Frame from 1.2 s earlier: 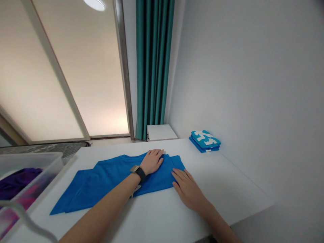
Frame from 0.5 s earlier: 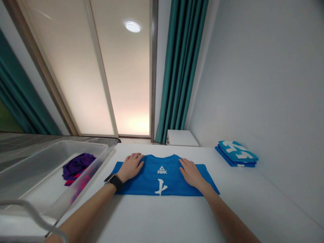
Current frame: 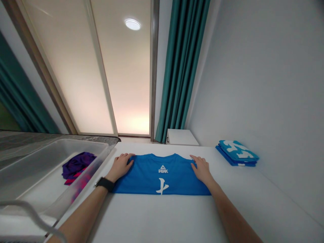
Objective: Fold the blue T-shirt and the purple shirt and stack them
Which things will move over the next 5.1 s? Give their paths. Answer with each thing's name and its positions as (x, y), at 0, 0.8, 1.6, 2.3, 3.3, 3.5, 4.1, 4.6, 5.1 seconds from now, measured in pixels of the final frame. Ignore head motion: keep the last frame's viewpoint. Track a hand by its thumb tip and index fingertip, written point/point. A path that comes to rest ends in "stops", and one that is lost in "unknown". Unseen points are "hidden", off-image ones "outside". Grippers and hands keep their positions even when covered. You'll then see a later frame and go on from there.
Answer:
left hand: (132, 160)/(135, 156) (134, 160)/(134, 160) (125, 172)/(124, 172) (132, 159)/(131, 160) (130, 161)/(130, 163) (130, 161)/(129, 164) (129, 161)/(129, 163) (130, 160)/(130, 162) (142, 167)/(144, 158)
right hand: (193, 163)/(191, 156) (191, 162)/(186, 161) (201, 177)/(199, 177) (192, 163)/(190, 164) (194, 165)/(190, 163) (195, 163)/(191, 164) (196, 163)/(192, 164) (194, 162)/(193, 166) (178, 166)/(177, 157)

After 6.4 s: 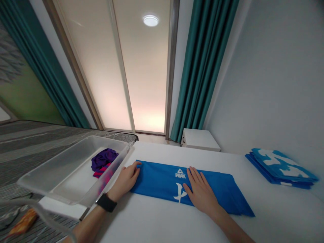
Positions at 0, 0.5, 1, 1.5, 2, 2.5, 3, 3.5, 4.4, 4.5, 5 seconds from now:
left hand: (140, 168)/(142, 165) (134, 176)/(135, 178) (137, 181)/(135, 186) (135, 180)/(135, 187) (141, 176)/(140, 181) (136, 178)/(136, 183) (135, 179)/(135, 182) (165, 183)/(168, 169) (176, 181)/(175, 166) (176, 181)/(176, 166) (163, 173)/(162, 162)
right hand: (183, 184)/(186, 170) (171, 174)/(166, 169) (145, 162)/(141, 165) (142, 159)/(142, 162) (144, 160)/(143, 162) (143, 160)/(143, 162) (146, 163)/(143, 159) (171, 181)/(171, 168) (197, 177)/(200, 167) (203, 178)/(205, 168) (208, 178)/(209, 168)

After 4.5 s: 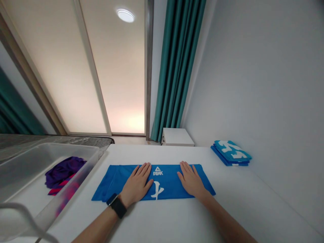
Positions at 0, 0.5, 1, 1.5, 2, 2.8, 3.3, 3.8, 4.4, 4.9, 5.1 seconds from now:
left hand: (153, 180)/(153, 166) (140, 174)/(139, 164) (136, 171)/(136, 162) (145, 192)/(155, 177) (144, 197)/(155, 182) (155, 206)/(163, 187) (162, 210)/(169, 188) (174, 204)/(172, 183) (171, 208)/(173, 188) (150, 218)/(158, 195) (145, 217)/(154, 198)
right hand: (178, 172)/(180, 163) (182, 172)/(184, 163) (184, 172)/(185, 163) (174, 179)/(178, 167) (174, 173)/(179, 163) (168, 163)/(172, 156) (158, 161)/(164, 153) (155, 159)/(158, 151) (151, 159)/(156, 150) (149, 163)/(151, 155) (145, 171)/(148, 159)

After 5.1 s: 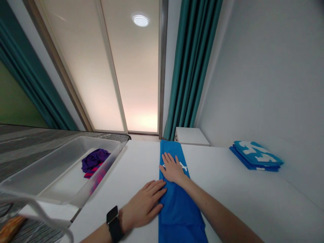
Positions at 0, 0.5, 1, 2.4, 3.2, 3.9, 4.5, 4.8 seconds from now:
left hand: (161, 206)/(170, 190) (159, 185)/(166, 175) (160, 185)/(167, 182) outside/(160, 242) outside/(178, 228) (172, 204)/(169, 211) (168, 170)/(162, 179) (166, 162)/(163, 168)
right hand: (160, 165)/(163, 155) (166, 176)/(168, 164) (166, 188)/(168, 172) outside/(172, 242) (181, 227)/(174, 222) (191, 218)/(184, 211) (181, 176)/(179, 176) (177, 166)/(176, 165)

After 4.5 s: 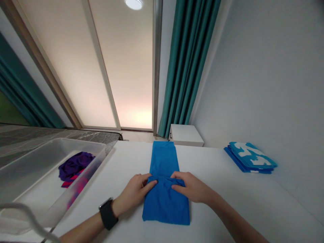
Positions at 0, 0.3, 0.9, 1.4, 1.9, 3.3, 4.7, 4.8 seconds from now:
blue T-shirt with white PEAK logo: (166, 181) (165, 175) (165, 174) (165, 172) stops
left hand: (158, 181)/(152, 191) (157, 169)/(154, 176) (154, 166)/(153, 170) (154, 165)/(153, 169) (154, 165)/(152, 169) (172, 189)/(169, 171) (174, 189)/(172, 171) (169, 188)/(169, 170)
right hand: (172, 187)/(171, 187) (170, 172)/(168, 172) (168, 169)/(168, 169) (169, 168)/(168, 167) (169, 166)/(168, 165) (170, 166)/(167, 163) (182, 185)/(175, 177) (182, 183)/(176, 177)

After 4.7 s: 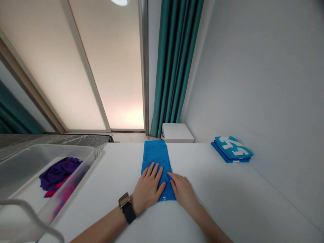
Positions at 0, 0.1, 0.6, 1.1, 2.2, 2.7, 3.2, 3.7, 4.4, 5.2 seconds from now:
left hand: (165, 185)/(164, 169) (161, 185)/(160, 168) (152, 183)/(153, 168) (140, 169)/(144, 160) (144, 177)/(147, 172) (143, 176)/(146, 174) (153, 184)/(155, 170) (153, 199)/(157, 192) (154, 201)/(156, 199) (149, 209)/(157, 182)
right hand: (173, 180)/(167, 174) (173, 179)/(167, 174) (153, 178)/(153, 166) (172, 163)/(167, 157) (169, 169)/(166, 163) (169, 169)/(166, 164) (157, 177)/(158, 165) (157, 178)/(158, 165) (163, 199)/(162, 202) (166, 191)/(159, 188)

